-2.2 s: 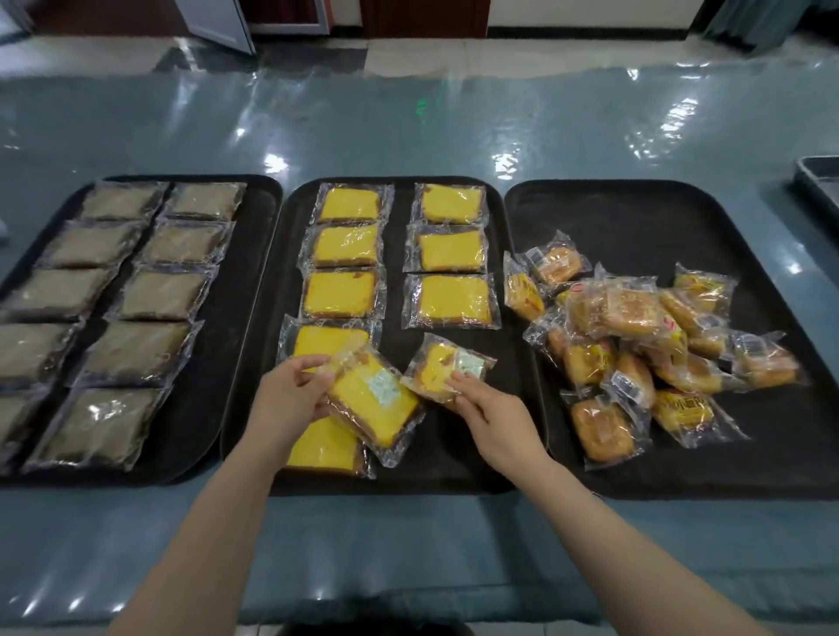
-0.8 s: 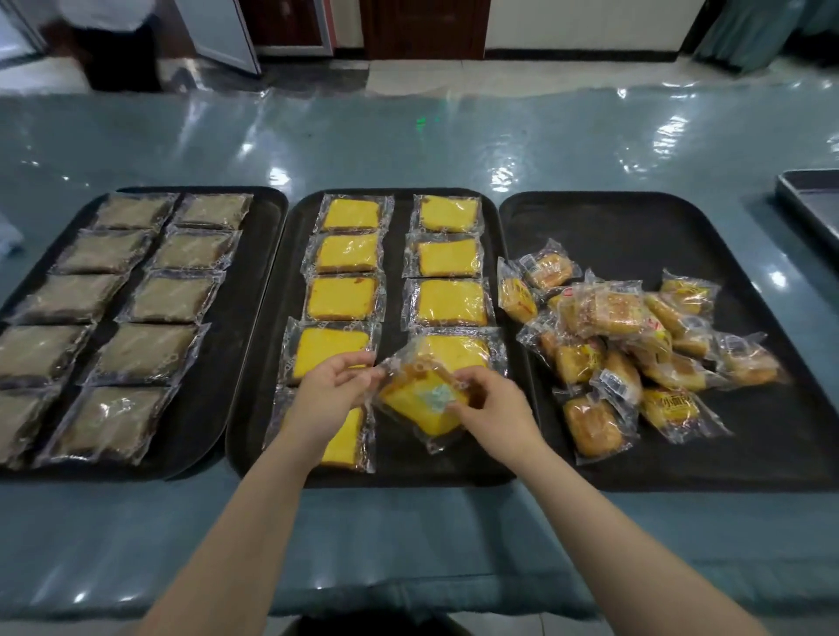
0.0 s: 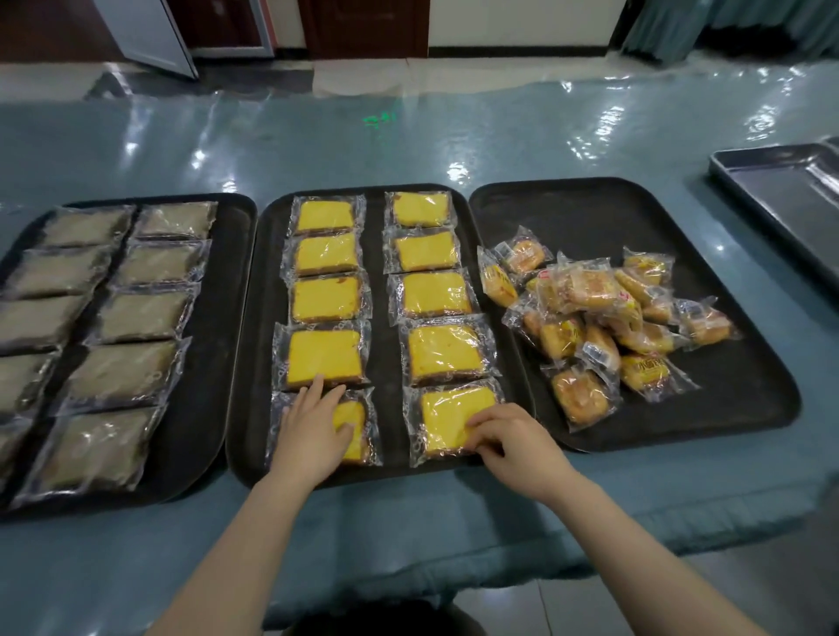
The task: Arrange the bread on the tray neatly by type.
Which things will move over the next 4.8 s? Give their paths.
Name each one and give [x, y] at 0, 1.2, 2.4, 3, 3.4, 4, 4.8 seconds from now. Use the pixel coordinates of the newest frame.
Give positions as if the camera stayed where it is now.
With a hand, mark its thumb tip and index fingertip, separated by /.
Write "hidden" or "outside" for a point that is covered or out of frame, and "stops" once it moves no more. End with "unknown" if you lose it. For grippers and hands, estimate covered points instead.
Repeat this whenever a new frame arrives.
wrapped yellow toast slice: [334, 430] [332, 435] [334, 440] [315, 435] [330, 432] stops
left hand: [350, 417]/[339, 378] [356, 410]/[328, 356] [367, 413]/[345, 351] [403, 380]/[381, 331] [370, 332]/[348, 288] [343, 298]/[320, 263] [352, 303]/[331, 271]
right hand: [478, 442]/[464, 443] [425, 378]/[445, 329] [409, 377]/[415, 332] [442, 356]/[443, 314] [428, 312]/[423, 271] [398, 274]/[399, 245] [398, 281]/[401, 255]

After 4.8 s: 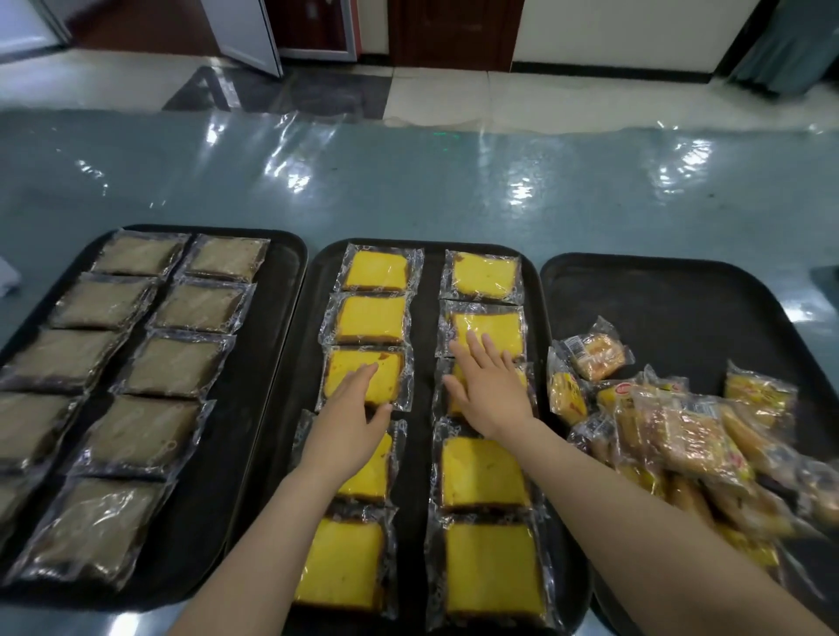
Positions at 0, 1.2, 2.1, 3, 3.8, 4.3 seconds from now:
small bun in yellow-label wrapper: [692, 441] [684, 438] [721, 323] [649, 301] [599, 277] [599, 277]
small bun in yellow-label wrapper: [598, 354] [598, 354] hidden [612, 347] [609, 323] [644, 324]
left hand: [390, 400]/[372, 355] [644, 445]/[622, 390] [691, 341]/[687, 334] [613, 332]/[586, 299] [603, 302]/[582, 279] [633, 304]/[631, 312]
right hand: [446, 372]/[454, 337] [696, 468]/[684, 416] [761, 315]/[749, 311] [660, 318]/[655, 291] [616, 304]/[600, 285] [665, 318]/[666, 302]

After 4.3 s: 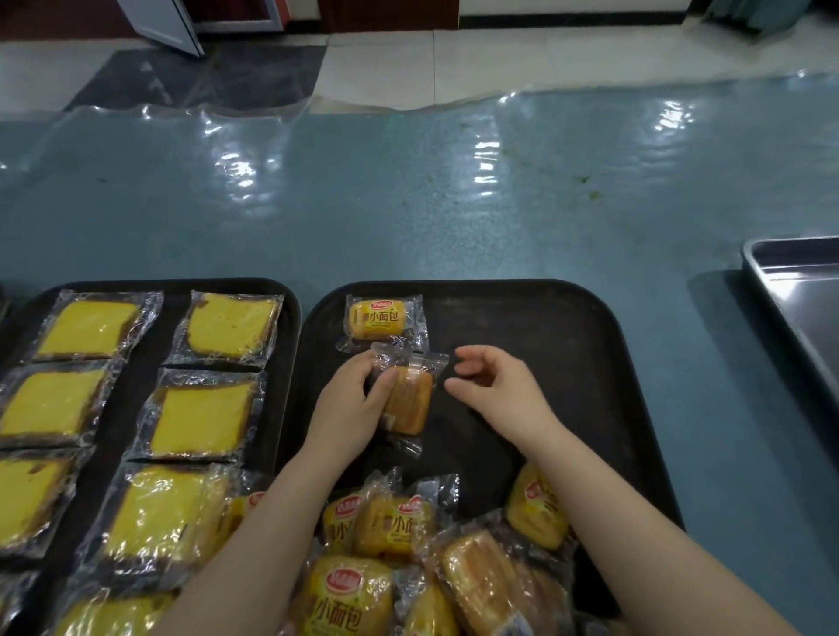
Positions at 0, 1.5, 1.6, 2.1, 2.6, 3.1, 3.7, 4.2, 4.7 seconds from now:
small bun in yellow-label wrapper: [408, 396] [472, 318] [466, 316] stops
small bun in yellow-label wrapper: [537, 506] [537, 506] [537, 506] [537, 506] [534, 476] [538, 402] [557, 343] [558, 315] [550, 314]
left hand: [395, 367]/[398, 375] [410, 432]/[373, 364] [410, 437]/[374, 363] [414, 455]/[375, 363] stops
right hand: [444, 381]/[452, 356] [437, 354]/[438, 309] [427, 353]/[433, 306] [499, 433]/[487, 393] [536, 508]/[519, 460] [510, 428]/[524, 368] [504, 414]/[520, 358] [511, 368]/[534, 319] [502, 417]/[509, 365]

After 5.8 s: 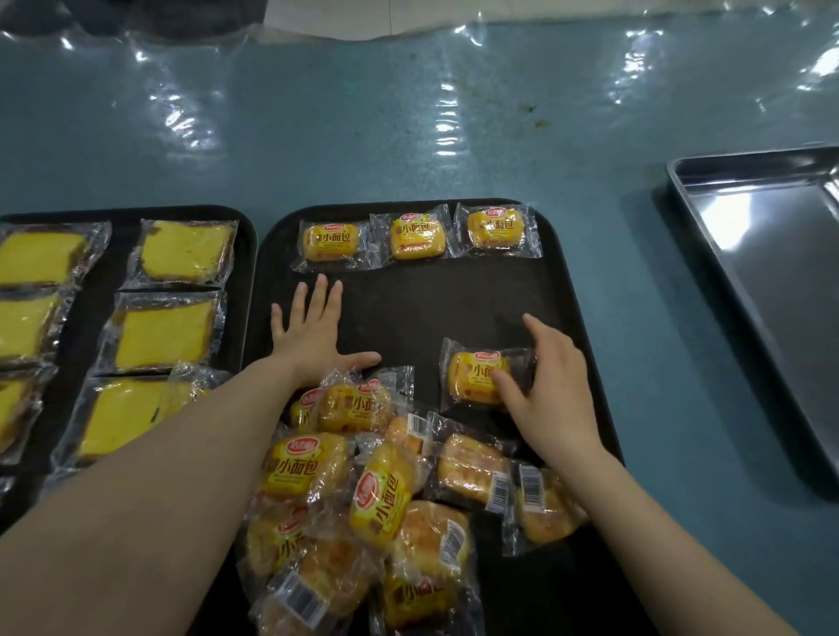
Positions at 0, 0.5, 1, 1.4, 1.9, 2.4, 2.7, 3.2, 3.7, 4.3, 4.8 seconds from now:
small bun in yellow-label wrapper: [478, 376] [493, 339] [495, 297] [500, 274] stops
small bun in yellow-label wrapper: [355, 405] [355, 405] [355, 405] [355, 405] [360, 402] [409, 337] [416, 324] [413, 296] [423, 296] stops
small bun in yellow-label wrapper: [304, 466] [304, 466] [304, 466] [304, 466] [304, 466] [304, 466] [304, 466] [304, 466] [304, 466] [304, 466] [318, 484]
left hand: [376, 358]/[335, 280] [375, 358]/[333, 280] [375, 358]/[335, 280] [376, 359]/[335, 280] [378, 360]/[336, 280] [375, 359]/[335, 278] [377, 358]/[335, 279] [370, 351]/[339, 280] [387, 348]/[396, 276] [319, 422]/[281, 346] [339, 484]/[298, 407]
right hand: [494, 368]/[524, 316] [467, 386]/[459, 325] [455, 364]/[477, 295] [424, 358]/[427, 330] [396, 405]/[406, 389] [416, 326]/[425, 293] [403, 352]/[411, 296] [379, 344]/[398, 271] [402, 340]/[421, 271] [451, 426]/[462, 387] [360, 461]/[361, 439]

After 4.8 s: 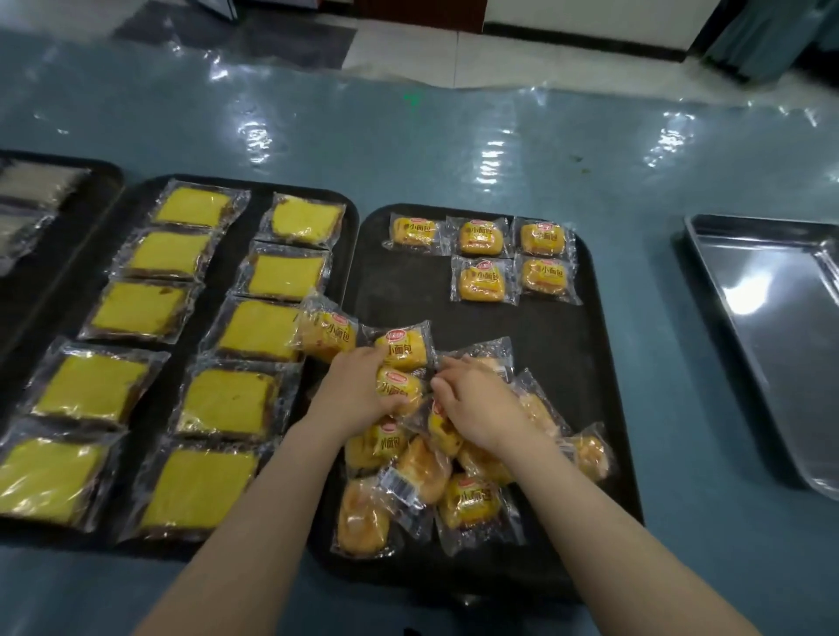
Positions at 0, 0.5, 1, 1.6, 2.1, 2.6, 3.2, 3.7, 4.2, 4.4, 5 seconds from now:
small bun in yellow-label wrapper: [401, 348] [400, 329] [413, 270] [416, 278] stops
small bun in yellow-label wrapper: [328, 333] [328, 333] [328, 333] [342, 345] [373, 362] [404, 333] stops
small bun in yellow-label wrapper: [397, 389] [399, 384] [399, 384] [399, 384] [451, 378] [488, 349] [485, 328] stops
small bun in yellow-label wrapper: [482, 367] [482, 367] [482, 367] [482, 367] [482, 367] [482, 367] [482, 367] [482, 367] [558, 407] [566, 412] [554, 399]
left hand: [409, 396]/[384, 339] [387, 365]/[394, 320] [402, 315]/[406, 261] [339, 332]/[361, 294] [363, 376]/[383, 331] [414, 336]/[408, 292] [435, 374]/[418, 322] [428, 363]/[414, 304] [436, 394]/[417, 338] [440, 399]/[428, 354] [440, 392]/[428, 344]
right hand: [431, 377]/[428, 369] [423, 360]/[398, 323] [421, 309]/[417, 262] [412, 370]/[409, 333] [456, 393]/[467, 359] [504, 369]/[504, 314] [455, 372]/[464, 317] [454, 376]/[462, 323] [558, 422]/[552, 395] [558, 429]/[563, 405] [544, 402]/[554, 392]

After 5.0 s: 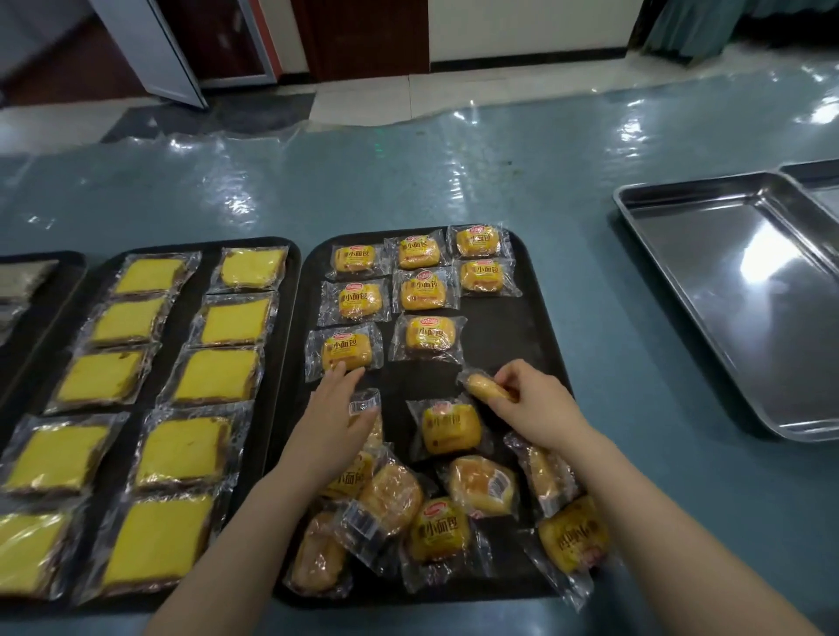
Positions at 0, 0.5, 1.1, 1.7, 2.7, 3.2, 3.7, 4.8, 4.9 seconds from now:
small bun in yellow-label wrapper: [486, 388] [498, 358] [494, 319] stops
small bun in yellow-label wrapper: [450, 428] [450, 428] [450, 428] [450, 428] [449, 422] [432, 398] [435, 399] [432, 376] [432, 375]
small bun in yellow-label wrapper: [548, 473] [548, 473] [548, 473] [548, 473] [523, 437] [521, 414] [504, 414] [510, 369] [511, 368]
left hand: [377, 402]/[362, 358] [386, 392]/[374, 353] [436, 376]/[442, 337] [450, 378]/[440, 329] [444, 449]/[446, 400] [436, 443]/[425, 379] [432, 443]/[431, 377] [458, 434]/[471, 382] [452, 428]/[464, 373]
right hand: [486, 395]/[496, 383] [506, 356]/[513, 334] [474, 362]/[492, 315] [482, 358]/[495, 316] [522, 456]/[523, 412] [525, 389]/[537, 371] [513, 398]/[522, 372] [483, 415]/[479, 359] [483, 406]/[480, 355]

